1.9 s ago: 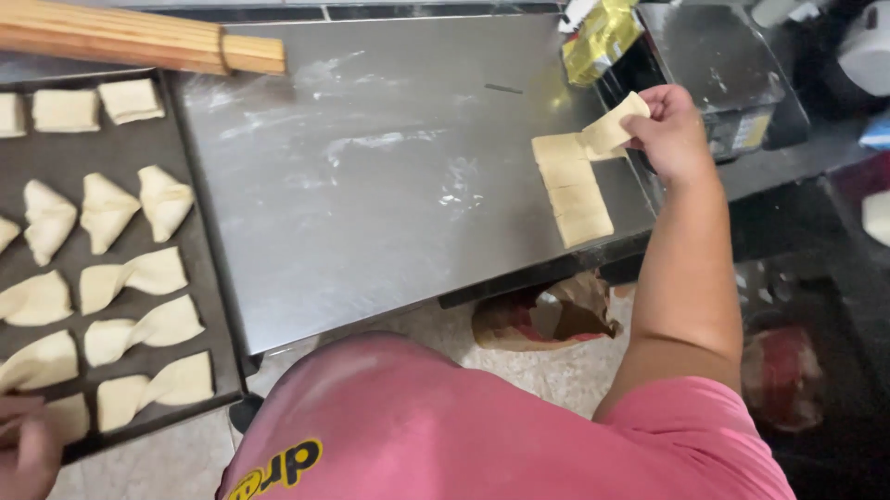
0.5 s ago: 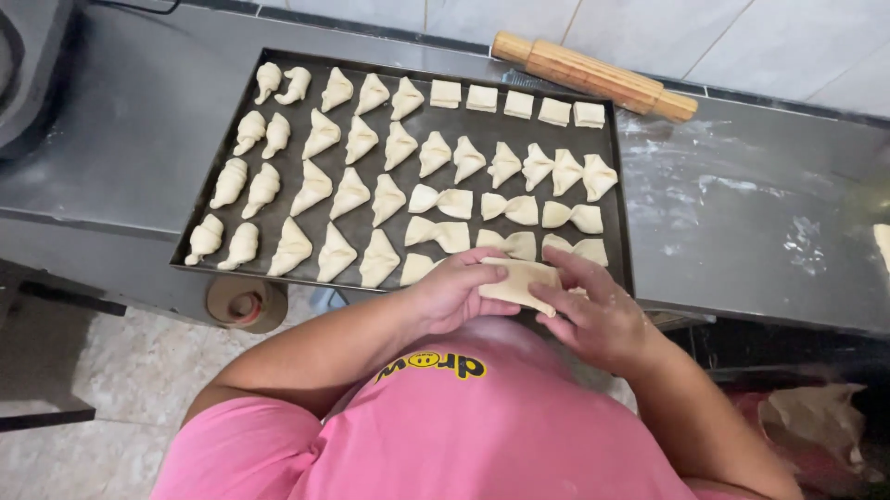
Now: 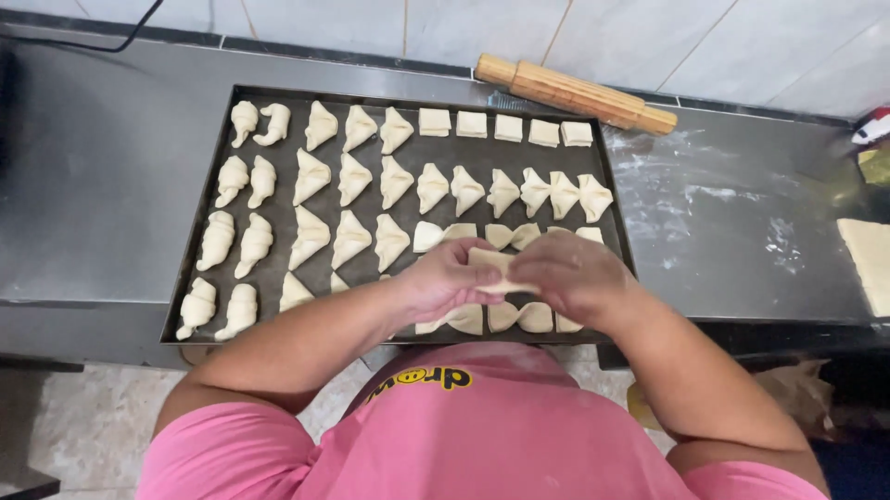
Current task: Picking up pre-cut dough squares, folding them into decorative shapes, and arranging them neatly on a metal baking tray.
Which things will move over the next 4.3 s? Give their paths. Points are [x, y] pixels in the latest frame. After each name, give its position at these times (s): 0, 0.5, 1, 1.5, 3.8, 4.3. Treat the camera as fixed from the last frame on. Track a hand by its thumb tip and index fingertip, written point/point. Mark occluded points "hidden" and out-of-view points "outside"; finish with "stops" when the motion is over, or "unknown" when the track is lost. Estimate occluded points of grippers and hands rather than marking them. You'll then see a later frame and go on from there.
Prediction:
cut dough piece: [503, 272] [460, 136] [451, 145] [449, 147] hidden [423, 140]
left hand: [502, 274]/[502, 256] [451, 140]/[449, 126] [430, 136]/[425, 133] [432, 133]/[419, 119] [515, 323]/[515, 327] [640, 265]/[636, 257]
right hand: [534, 285]/[512, 273] [467, 121]/[479, 117] [458, 136]/[476, 138] [455, 139]/[476, 142] outside outside

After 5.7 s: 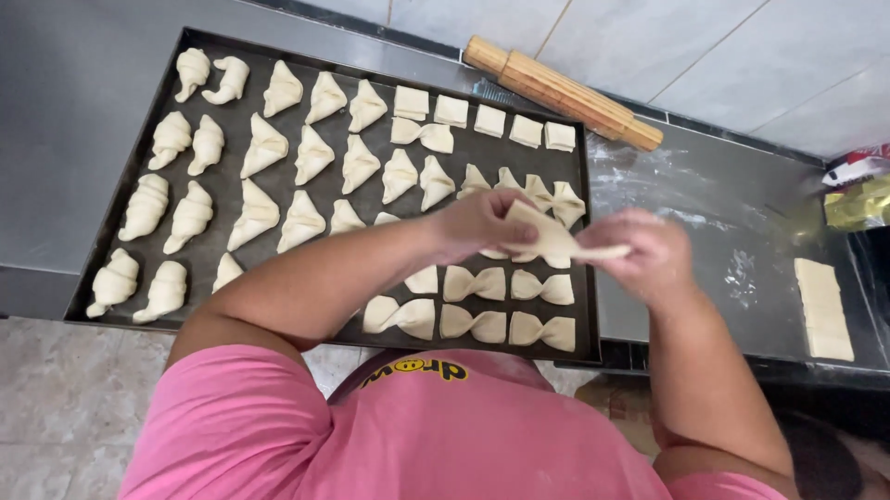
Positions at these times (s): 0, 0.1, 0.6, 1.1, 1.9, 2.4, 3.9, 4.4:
cut dough piece: [559, 242] [552, 191] [492, 153] [483, 139] [487, 145] stops
left hand: [540, 238]/[544, 214] [536, 193]/[534, 172] [479, 143]/[466, 131] [465, 122]/[464, 117] [467, 123]/[463, 122] [471, 128]/[469, 131] [512, 341]/[521, 338] [508, 340]/[512, 332]
right hand: [579, 255]/[587, 246] [581, 192]/[581, 178] [492, 141]/[515, 132] [486, 132]/[503, 126] [501, 146]/[493, 132] [508, 146]/[497, 132] [557, 454]/[559, 462] [581, 466]/[579, 471]

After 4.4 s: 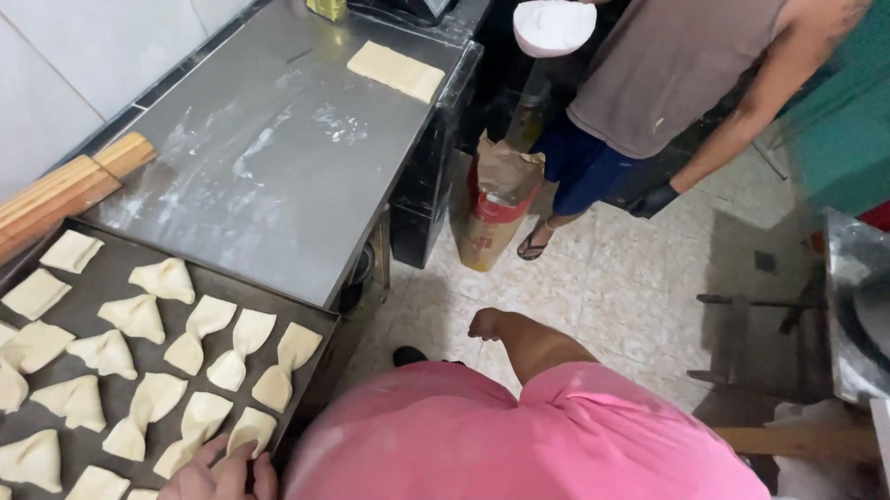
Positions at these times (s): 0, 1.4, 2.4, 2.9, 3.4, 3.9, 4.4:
cut dough piece: [421, 82] [421, 82] [406, 84] [336, 251] [323, 298] [238, 314] [86, 274]
left hand: [256, 450]/[247, 444] [283, 384]/[260, 378] [278, 379]/[273, 370] [339, 282]/[298, 259] [319, 298]/[312, 284] [237, 327]/[219, 318] [74, 295]/[41, 288]
right hand: [469, 335]/[476, 335] [446, 97]/[446, 94] [407, 78]/[409, 64] [338, 234]/[300, 203] [312, 307]/[306, 316] [245, 308]/[231, 304] [79, 261]/[76, 244]

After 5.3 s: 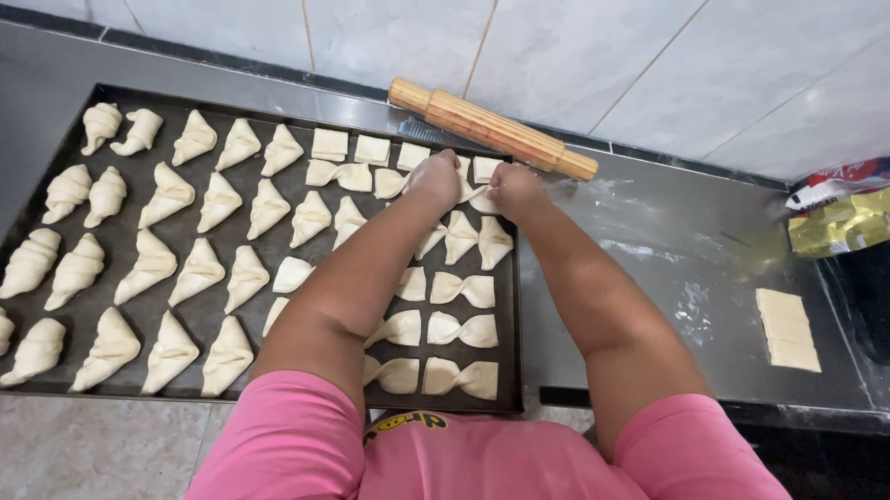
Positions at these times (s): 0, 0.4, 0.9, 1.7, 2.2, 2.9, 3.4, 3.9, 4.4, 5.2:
left hand: [454, 178]/[457, 170] [453, 179]/[458, 173] [452, 196]/[452, 192] [456, 169]/[459, 167] [460, 166]/[458, 173] [467, 168]/[460, 164] [462, 165]/[467, 156] [464, 161]/[470, 165] [463, 167]/[463, 166] [495, 189]/[494, 177]
right hand: [487, 193]/[495, 186] [488, 193]/[492, 187] [493, 198]/[494, 192] [529, 226]/[531, 223] stops

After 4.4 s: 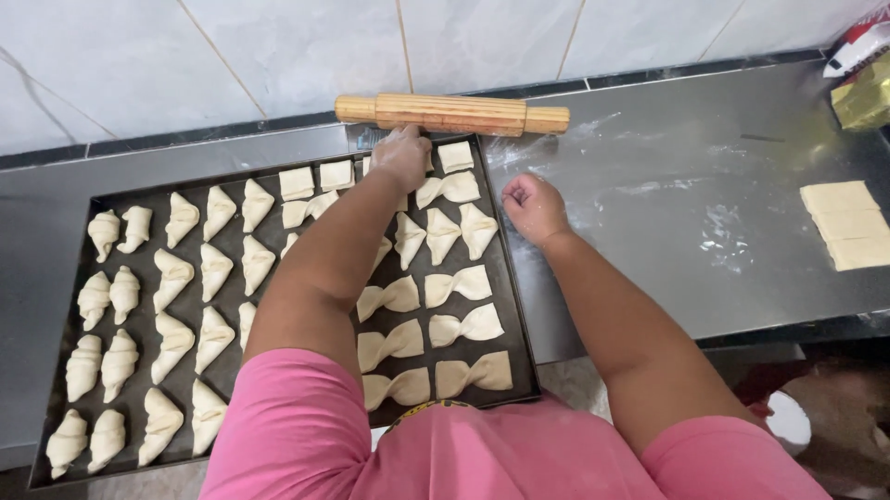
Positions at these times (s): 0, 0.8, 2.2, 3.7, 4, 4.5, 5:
cut dough piece: [837, 197] [837, 197] [837, 197] [833, 192] [785, 154] [556, 385] [402, 432]
left hand: [426, 160]/[428, 159] [460, 173]/[456, 161] [556, 397]/[550, 377] [538, 392]/[536, 386] [542, 397]/[538, 395] [479, 442]/[493, 450] [230, 474]/[245, 473]
right hand: [507, 200]/[506, 197] [510, 202]/[509, 199] [557, 242]/[554, 228] [827, 183]/[861, 171] [784, 150]/[798, 112] [578, 363]/[574, 363] [426, 417]/[427, 415]

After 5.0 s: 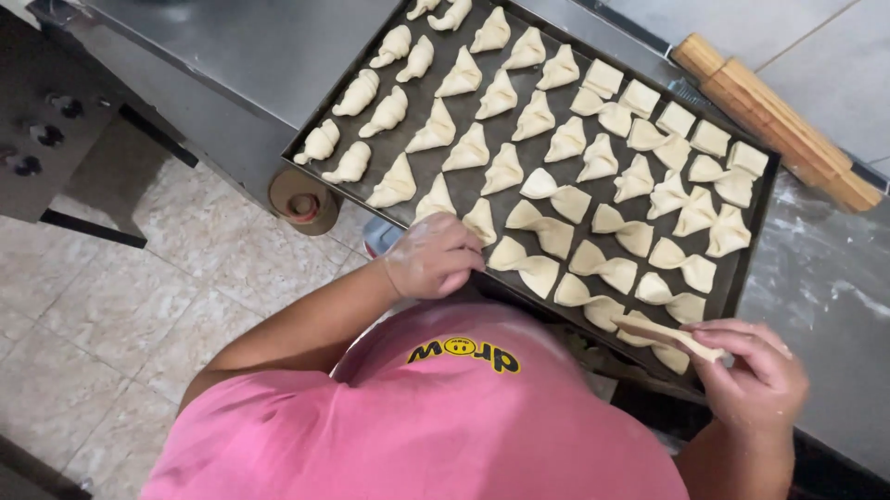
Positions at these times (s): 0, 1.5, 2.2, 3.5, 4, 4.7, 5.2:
dark metal baking tray: [535, 164] [533, 146] [555, 163] [498, 156] [502, 150] [510, 145] [511, 145]
cut dough piece: [669, 336] [666, 312] [691, 319] [486, 300] [509, 282] [461, 263] [459, 258]
left hand: [467, 257]/[480, 266] [475, 256]/[461, 249] [475, 253]/[467, 251] [356, 11]/[357, 31] [355, 13]/[355, 36] [362, 20]/[362, 40] [361, 16]/[361, 37]
right hand: [686, 340]/[698, 339] [682, 322]/[687, 322] [688, 324]/[686, 321] [506, 333]/[518, 338] [535, 326]/[541, 312] [504, 298]/[521, 294] [501, 295]/[515, 290]

